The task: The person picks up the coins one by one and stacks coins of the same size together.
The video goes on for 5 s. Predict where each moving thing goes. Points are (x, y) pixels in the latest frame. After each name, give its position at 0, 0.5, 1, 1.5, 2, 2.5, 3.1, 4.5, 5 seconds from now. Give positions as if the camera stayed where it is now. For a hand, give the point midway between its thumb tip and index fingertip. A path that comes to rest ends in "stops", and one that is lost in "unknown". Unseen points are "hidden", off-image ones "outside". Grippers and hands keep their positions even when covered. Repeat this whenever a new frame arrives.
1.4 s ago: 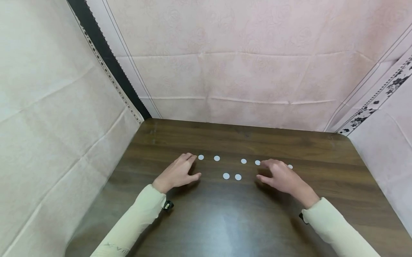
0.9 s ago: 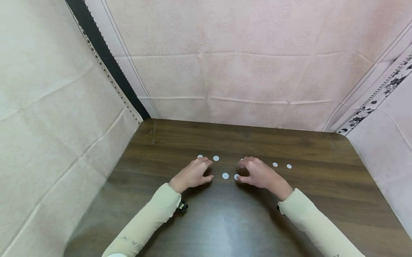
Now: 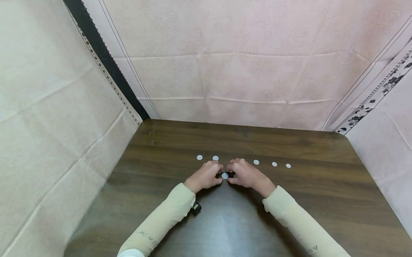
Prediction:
large silver coin: (225, 176) (225, 176) (224, 176) (223, 180) (223, 184) stops
right hand: (226, 178) (225, 178) (225, 179) (224, 182) (224, 186) (225, 183) (233, 178) (236, 180) (237, 180)

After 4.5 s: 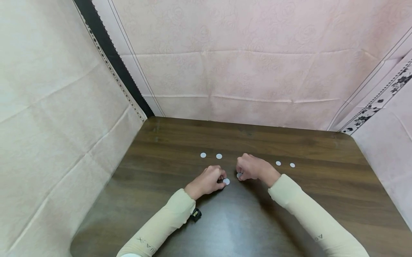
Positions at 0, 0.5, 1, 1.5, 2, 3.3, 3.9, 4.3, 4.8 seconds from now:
large silver coin: (239, 175) (239, 175) (241, 176) (239, 176) (235, 178) (227, 181) stops
right hand: (240, 179) (241, 178) (243, 179) (239, 178) (234, 179) (228, 182) stops

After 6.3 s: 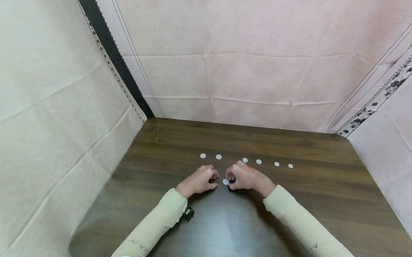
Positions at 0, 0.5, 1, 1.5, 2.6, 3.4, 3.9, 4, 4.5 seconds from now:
medium silver coin: (203, 156) (203, 156) (203, 156) (203, 156) (203, 161) (206, 175) (209, 179) stops
left hand: (216, 182) (202, 175) (198, 162) (202, 156) (202, 162) (204, 176) (206, 181) stops

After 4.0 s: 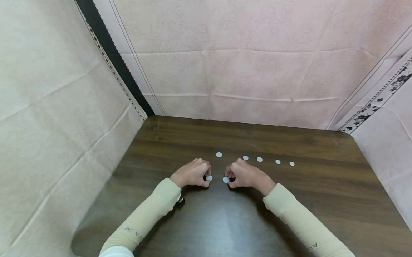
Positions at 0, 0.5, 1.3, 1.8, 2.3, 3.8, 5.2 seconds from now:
medium silver coin: (219, 155) (219, 155) (219, 155) (218, 155) (218, 156) (220, 168) (211, 178)
right hand: (227, 181) (227, 180) (221, 158) (217, 156) (217, 157) (219, 169) (212, 180)

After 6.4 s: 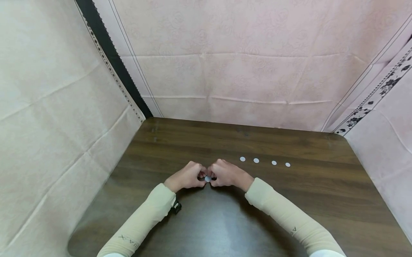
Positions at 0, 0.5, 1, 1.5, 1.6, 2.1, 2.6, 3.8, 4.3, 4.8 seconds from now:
right hand: (210, 181) (210, 181) (209, 180) (209, 180) (209, 179) (219, 173) (232, 165) (244, 160) (244, 160) (245, 166)

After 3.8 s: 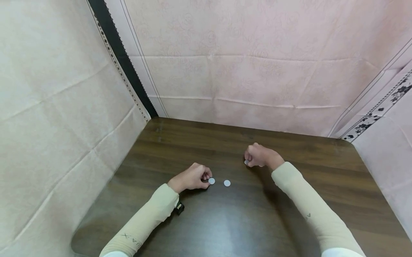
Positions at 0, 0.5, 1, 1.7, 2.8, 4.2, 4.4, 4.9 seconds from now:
silver coin: (247, 162) (247, 165) (248, 167) (244, 181) (242, 185) stops
left hand: (208, 182) (208, 182) (208, 182) (209, 182) (224, 178) (240, 186) stops
right hand: (249, 163) (249, 162) (250, 169) (247, 182) (242, 186) (246, 184) (251, 177) (264, 166)

